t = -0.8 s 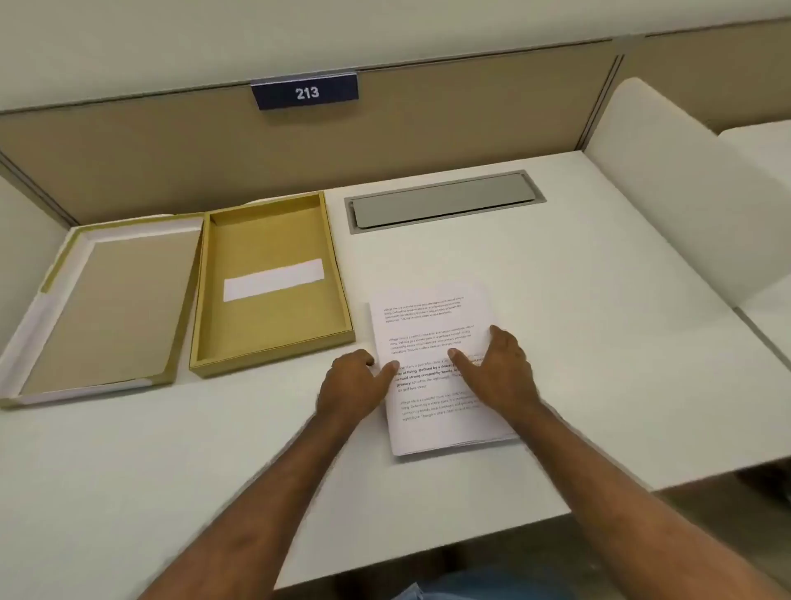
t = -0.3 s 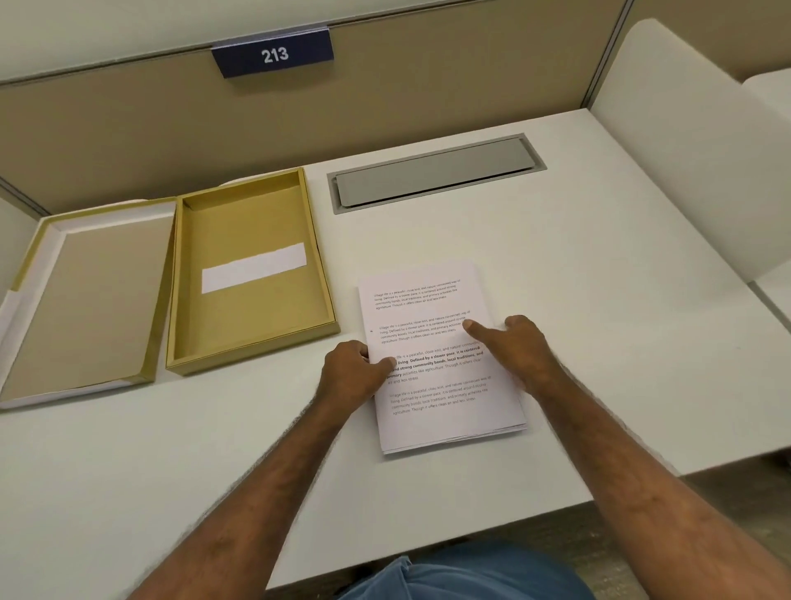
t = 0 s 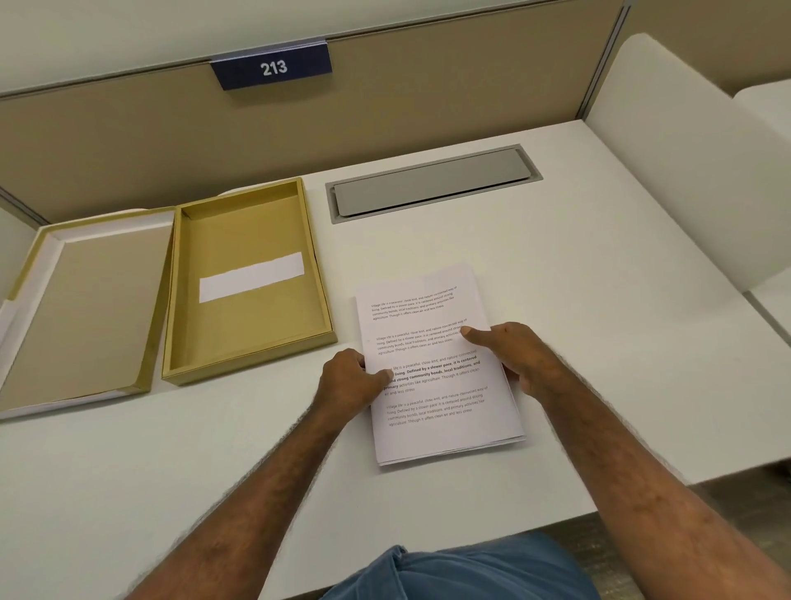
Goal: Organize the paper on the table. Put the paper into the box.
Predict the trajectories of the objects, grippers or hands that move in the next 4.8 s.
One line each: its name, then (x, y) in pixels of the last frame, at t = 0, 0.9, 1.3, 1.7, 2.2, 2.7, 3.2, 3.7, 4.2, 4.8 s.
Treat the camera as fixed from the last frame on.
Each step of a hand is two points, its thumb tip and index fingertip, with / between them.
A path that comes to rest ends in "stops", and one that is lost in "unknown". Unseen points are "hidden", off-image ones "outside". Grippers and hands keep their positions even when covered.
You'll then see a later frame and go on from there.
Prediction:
stack of printed paper: (435, 362) (436, 356) (429, 302) (436, 309) (439, 310) (437, 308) (373, 289) (230, 273) (219, 263) (217, 263)
left hand: (390, 374)/(367, 372) (385, 352)/(371, 365) (378, 287)/(380, 277) (383, 310)/(376, 281) (392, 321)/(377, 290) (390, 358)/(381, 326) (350, 367)/(346, 338) (211, 331)/(222, 314) (208, 310)/(209, 301) (229, 350)/(181, 294)
right hand: (460, 332)/(472, 345) (470, 349)/(465, 329) (490, 303)/(483, 271) (483, 317)/(486, 277) (484, 314)/(486, 284) (482, 345)/(477, 314) (443, 338)/(433, 311) (312, 300)/(307, 290) (284, 286)/(296, 279) (277, 293)/(302, 271)

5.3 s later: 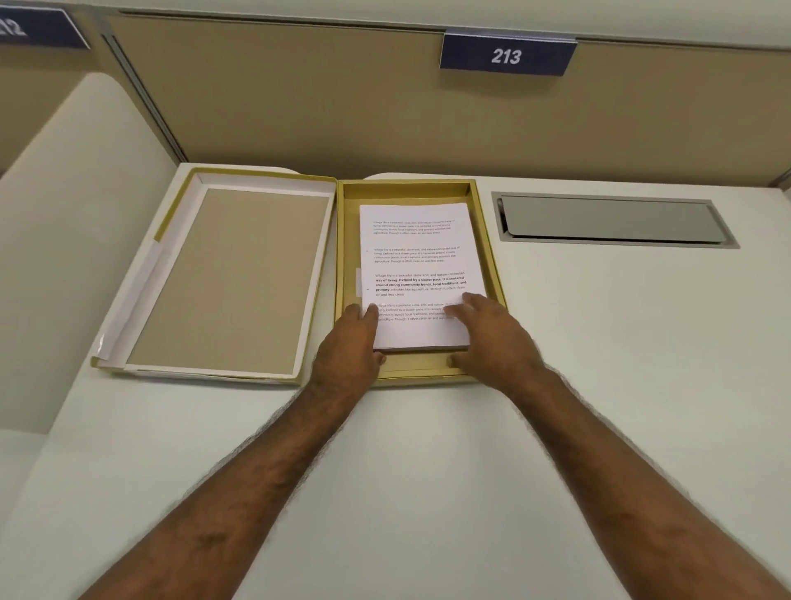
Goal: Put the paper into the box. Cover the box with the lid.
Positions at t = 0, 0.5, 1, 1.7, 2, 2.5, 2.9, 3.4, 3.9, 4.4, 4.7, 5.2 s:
stack of printed paper: (421, 272) (419, 272) (419, 272) (412, 270) (427, 291) (427, 291) (427, 291) (427, 291) hidden hidden hidden hidden
yellow box lid: (231, 268) (231, 268) (231, 268) (231, 268) (231, 268) (215, 258) (276, 104) (406, 114) (426, 225) (415, 265) (415, 268) (411, 276)
left hand: (383, 355)/(372, 306) (383, 352)/(373, 314) (406, 297)/(378, 278) (377, 277)/(353, 258) (324, 323)/(296, 330) (283, 309)/(284, 322) (286, 187)/(285, 231) (384, 74)/(397, 87) (339, 257)/(356, 271) (345, 304)/(360, 304) (340, 306)/(340, 340) (333, 317)/(339, 349)
right hand: (450, 355)/(449, 303) (455, 353)/(454, 296) (427, 290)/(470, 266) (429, 279)/(459, 253) (415, 294)/(447, 266) (423, 315)/(444, 285) (443, 305)/(457, 272) (515, 245)/(462, 257) (529, 294)/(534, 273) (504, 307)/(496, 301) (501, 310)/(502, 300) (495, 322)/(503, 311)

